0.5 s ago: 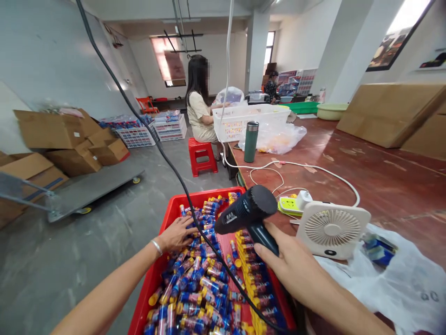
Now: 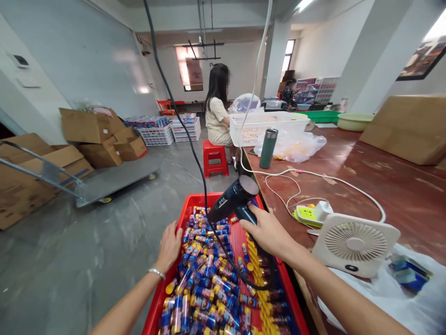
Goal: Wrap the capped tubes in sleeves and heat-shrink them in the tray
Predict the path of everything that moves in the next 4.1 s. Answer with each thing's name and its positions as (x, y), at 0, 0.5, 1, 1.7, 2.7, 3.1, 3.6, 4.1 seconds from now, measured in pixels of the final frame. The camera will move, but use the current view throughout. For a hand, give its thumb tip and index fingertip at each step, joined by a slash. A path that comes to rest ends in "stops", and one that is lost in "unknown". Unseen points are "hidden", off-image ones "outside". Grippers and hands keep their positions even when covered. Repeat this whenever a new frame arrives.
black heat gun: (235, 198) (205, 191) (220, 184) (234, 207) (240, 195) (236, 202) (243, 216) (272, 210)
pile of blue tubes with yellow caps: (202, 277) (202, 277) (202, 277) (202, 277) (202, 277) (202, 277) (202, 277) (212, 271)
left hand: (180, 230)/(179, 221) (167, 244)/(167, 236) (170, 244)/(168, 235) (169, 243)/(167, 235) (170, 243)/(167, 236) (170, 242)/(167, 236) (175, 243)/(176, 233) (232, 246)/(231, 245)
right hand: (244, 219)/(243, 217) (215, 209)/(216, 209) (230, 199)/(230, 198) (251, 224)/(247, 214) (251, 212)/(248, 202) (250, 219)/(247, 213) (261, 234)/(255, 225) (290, 239)/(281, 225)

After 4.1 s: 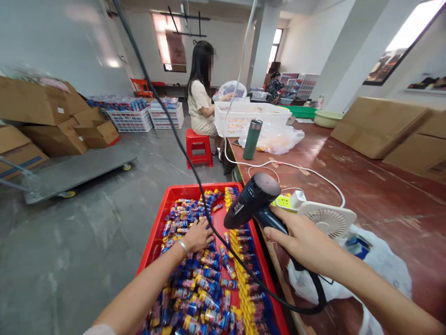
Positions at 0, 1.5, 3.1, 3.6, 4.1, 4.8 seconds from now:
black heat gun: (253, 200) (243, 183) (218, 172) (211, 177) (197, 188) (193, 190)
pile of blue tubes with yellow caps: (193, 263) (193, 242) (183, 280) stops
left hand: (215, 236)/(213, 235) (201, 207)/(203, 205) (151, 243)/(150, 237) (154, 245)/(152, 237) (153, 243)/(149, 236) (149, 241)/(146, 236)
right hand: (269, 227)/(261, 215) (255, 203)/(251, 198) (224, 185)/(225, 183) (219, 190)/(221, 189) (212, 201)/(214, 202) (207, 205)/(210, 206)

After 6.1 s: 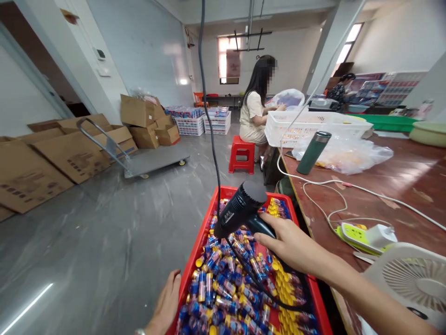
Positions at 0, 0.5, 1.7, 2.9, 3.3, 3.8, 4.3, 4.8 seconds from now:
black heat gun: (241, 208) (247, 229) (276, 221) (290, 197) (276, 191) (287, 175) (286, 180) (276, 193)
pile of blue tubes with yellow caps: (229, 274) (229, 274) (229, 274) (236, 251) (232, 253) (237, 247) (235, 245) (235, 249)
left hand: (176, 274)/(181, 270) (177, 275)/(182, 272) (179, 269)/(182, 266) (239, 207)/(241, 201) (228, 210)/(228, 208) (259, 232)/(256, 230) (259, 227)/(254, 222) (248, 249)/(252, 235)
right hand: (257, 232)/(253, 222) (264, 267)/(260, 243) (286, 251)/(286, 235) (301, 215)/(299, 212) (284, 207)/(283, 204) (296, 195)/(295, 191) (294, 197)/(294, 196) (286, 206)/(284, 202)

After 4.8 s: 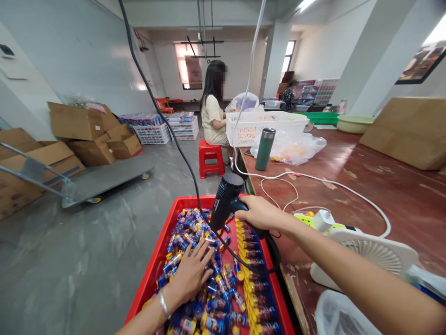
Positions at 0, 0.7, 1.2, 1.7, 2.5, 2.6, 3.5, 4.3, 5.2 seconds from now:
black heat gun: (226, 200) (229, 202) (240, 181) (246, 173) (229, 186) (224, 183) (220, 181) (225, 210) (226, 298)
pile of blue tubes with yellow caps: (197, 272) (194, 282) (199, 269) (199, 267) (199, 263) (195, 277) stops
left hand: (211, 268)/(215, 250) (152, 309)/(157, 286) (221, 241)/(226, 231) unknown
right hand: (237, 213)/(236, 207) (243, 219)/(242, 213) (251, 201)/(252, 199) (257, 192)/(256, 191) (238, 200)/(239, 197) (234, 199)/(235, 197) (229, 194)/(231, 190) (238, 232)/(239, 221) outside/(248, 323)

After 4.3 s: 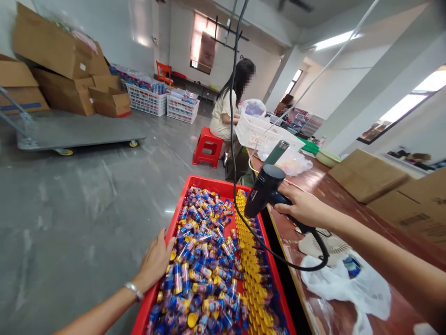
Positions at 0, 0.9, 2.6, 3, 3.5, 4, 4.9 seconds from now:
black heat gun: (265, 190) (277, 238) hidden hidden (289, 218) (253, 225) hidden
pile of blue tubes with yellow caps: (203, 256) (203, 256) (203, 256) (202, 264) (204, 265) (200, 270) (200, 264)
left hand: (171, 236)/(165, 228) (174, 236)/(169, 227) (173, 236)/(172, 230) (195, 253)/(195, 232) (218, 292)/(219, 270) (220, 328)/(222, 296) (208, 278)/(215, 269)
right hand: (277, 205)/(273, 199) (302, 271)/(290, 252) unknown

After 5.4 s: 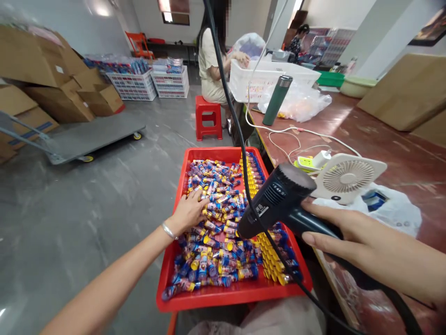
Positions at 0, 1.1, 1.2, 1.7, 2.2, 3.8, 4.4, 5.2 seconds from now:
black heat gun: hidden (286, 169) (285, 160) (294, 179) (306, 180) (331, 178) outside (412, 248)
pile of blue tubes with yellow caps: (212, 223) (217, 216) (215, 212) (213, 210) (212, 215) (213, 225) stops
left hand: (204, 215)/(209, 202) (243, 281)/(243, 280) (257, 275)/(259, 270) (262, 279)/(261, 259) (242, 269)/(243, 253) outside/(279, 328) (287, 282)/(290, 263) (182, 217)/(176, 203)

